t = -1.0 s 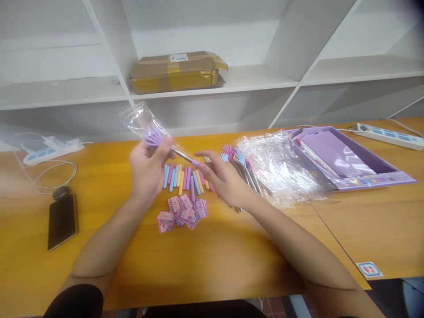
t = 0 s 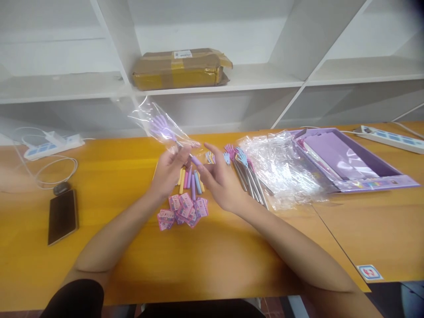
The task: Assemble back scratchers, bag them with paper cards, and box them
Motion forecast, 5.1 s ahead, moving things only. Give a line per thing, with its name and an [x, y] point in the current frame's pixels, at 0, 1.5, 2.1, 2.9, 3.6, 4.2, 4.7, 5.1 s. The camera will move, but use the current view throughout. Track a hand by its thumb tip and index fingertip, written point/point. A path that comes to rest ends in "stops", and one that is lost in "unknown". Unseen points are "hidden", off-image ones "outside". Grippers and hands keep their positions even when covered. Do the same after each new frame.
purple back scratcher: [185, 153] [168, 137] [165, 132] [187, 135] [184, 133] [184, 136] [181, 135] [177, 137]
clear plastic bag: [159, 126] [156, 128] [159, 127] [180, 126] [175, 121] [175, 123] [171, 122] [170, 126]
left hand: [189, 145]/[195, 152] [185, 142]/[188, 155] [188, 144]/[193, 156] [203, 158]/[208, 163] [216, 182]/[211, 171] [216, 186]/[211, 173] [213, 175]/[210, 167] [209, 172]/[212, 165]
right hand: [199, 167]/[201, 148] [215, 170]/[201, 170] [204, 187]/[202, 168] [208, 172]/[209, 174] [211, 172]/[216, 173] [213, 172]/[217, 174] [212, 168]/[217, 171] [207, 172]/[216, 163]

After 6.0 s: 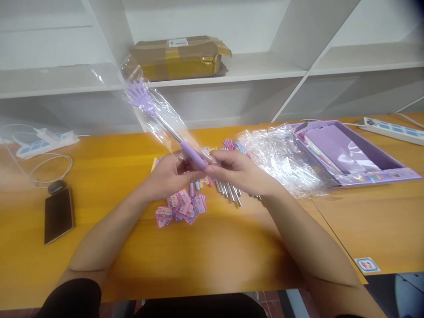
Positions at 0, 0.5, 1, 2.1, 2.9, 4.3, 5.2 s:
purple back scratcher: [174, 134] [178, 137] [178, 135] [204, 176] [200, 215] [185, 261] [186, 262]
clear plastic bag: [166, 122] [168, 125] [168, 124] [200, 172] [196, 210] [182, 254] [182, 261]
left hand: [210, 174]/[208, 165] [209, 176]/[206, 165] [209, 177]/[210, 187] [200, 212]/[188, 223] [178, 171]/[181, 163] [159, 197]/[163, 203] [171, 205]/[176, 205]
right hand: [203, 170]/[218, 176] [204, 167]/[215, 179] [208, 164]/[216, 181] [199, 157]/[202, 166] [190, 201]/[197, 205] [178, 254]/[182, 249] [203, 199]/[203, 194]

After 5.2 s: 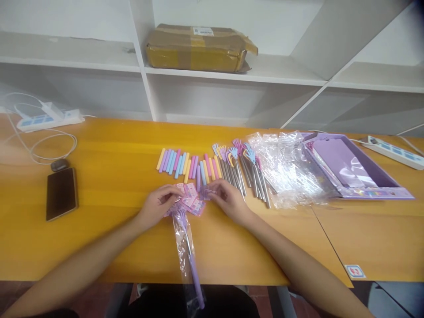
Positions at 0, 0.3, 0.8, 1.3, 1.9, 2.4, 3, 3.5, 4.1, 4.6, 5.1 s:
purple back scratcher: [190, 252] [191, 260] [190, 262] [192, 263] [194, 267] stops
clear plastic bag: [186, 250] [187, 252] [187, 255] [189, 255] [191, 257] stops
purple printed paper card: [207, 193] [207, 193] [205, 193] [208, 190] [203, 200] [195, 209] stops
left hand: [178, 195]/[182, 197] [178, 196]/[181, 198] [179, 197]/[182, 199] [180, 198]/[186, 198] [179, 202]/[194, 199] [179, 205]/[197, 202] [178, 206]/[199, 200] [176, 206]/[198, 199] [177, 202]/[197, 194] [177, 202]/[196, 193] [174, 200]/[194, 191]
right hand: [209, 194]/[209, 189] [211, 192]/[217, 192] [211, 190]/[211, 193] [218, 189]/[218, 191] [210, 199]/[210, 199] [203, 210]/[196, 205] [201, 212]/[194, 202] [199, 215]/[191, 200] [204, 210]/[196, 201] [205, 213]/[196, 206] [207, 208]/[199, 200]

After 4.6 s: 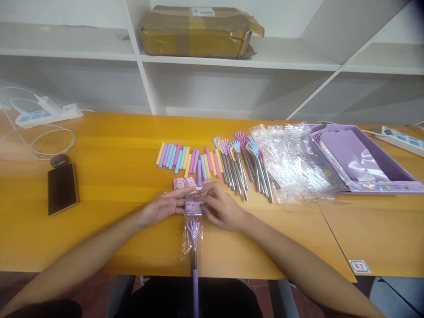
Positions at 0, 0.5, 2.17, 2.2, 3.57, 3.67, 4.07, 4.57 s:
purple back scratcher: [195, 265] [195, 263] [200, 258] [200, 258] [197, 260] stops
clear plastic bag: [193, 255] [193, 253] [199, 249] [199, 249] [196, 251] stops
purple printed paper card: [193, 207] [193, 203] [204, 202] [204, 202] [197, 203] stops
left hand: [176, 197]/[197, 188] [173, 195]/[194, 186] [201, 206]/[193, 218] [201, 206]/[193, 218] [198, 206]/[199, 202] [199, 207]/[199, 203] [200, 209]/[196, 206] [200, 208]/[196, 205]
right hand: [205, 207]/[196, 201] [208, 202]/[199, 195] [211, 194]/[207, 198] [211, 195]/[206, 199] [212, 213]/[202, 212] [210, 215]/[202, 214] [195, 210]/[196, 199] [198, 207]/[194, 197]

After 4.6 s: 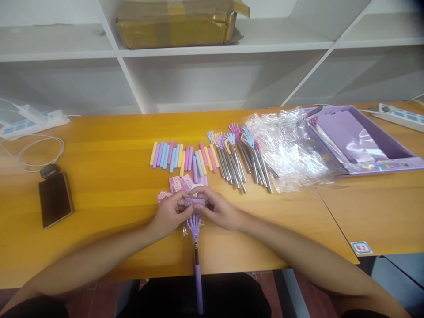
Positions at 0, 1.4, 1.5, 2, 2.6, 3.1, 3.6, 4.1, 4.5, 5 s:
purple back scratcher: [197, 262] [197, 261] [198, 261] [198, 260] [198, 259] [197, 261] [204, 261] [421, 111] [329, 139] [338, 139]
clear plastic bag: [195, 254] [196, 253] [196, 253] [196, 252] [196, 252] [196, 252] [201, 251] outside [327, 135] [337, 137]
purple printed paper card: [195, 202] [197, 203] [197, 204] [197, 204] [196, 204] [195, 204] [193, 201] outside hidden hidden
left hand: [197, 207]/[194, 204] [195, 206]/[196, 200] [196, 207]/[196, 199] [194, 208]/[195, 199] [191, 209]/[195, 200] [194, 204]/[195, 198] [186, 204]/[189, 197] [192, 213]/[198, 216] [196, 215]/[201, 218] [200, 220]/[201, 227]
right hand: [195, 207]/[190, 196] [199, 209]/[188, 192] [200, 210]/[189, 192] [202, 210]/[188, 191] [204, 211]/[189, 192] [205, 203]/[197, 194] [200, 266]/[201, 268] [402, 120]/[383, 118] [323, 137]/[324, 136] [264, 157]/[257, 162]

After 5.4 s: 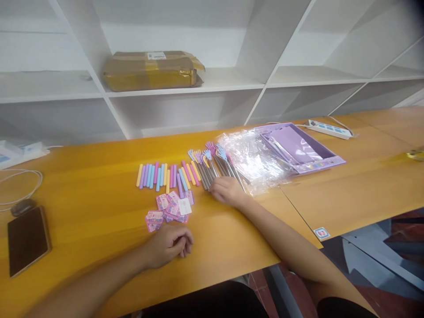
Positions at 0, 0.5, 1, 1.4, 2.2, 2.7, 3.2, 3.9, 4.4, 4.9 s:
light blue handle sleeve: [152, 177] [152, 177] [152, 177] [152, 177] [152, 177] [152, 177] [148, 175] [154, 182] [150, 184] [169, 194]
blue-claw metal back scratcher: [230, 170] [230, 170] [230, 170] [230, 170] [230, 170] [230, 170] [230, 170] [223, 165] [218, 162] [222, 164]
left hand: [186, 240]/[191, 247] [185, 241]/[191, 249] [184, 244]/[192, 251] [143, 187]/[148, 182] [160, 191]/[153, 191] [154, 190]/[151, 193] [152, 187]/[151, 188] [150, 188]/[147, 188] [148, 188]/[143, 189] [159, 204]/[156, 201]
right hand: [211, 189]/[212, 193] [219, 177]/[221, 175] [221, 179]/[221, 173] [222, 177]/[222, 167] [225, 175]/[222, 165] [222, 175]/[220, 167] [220, 175]/[217, 168] unknown

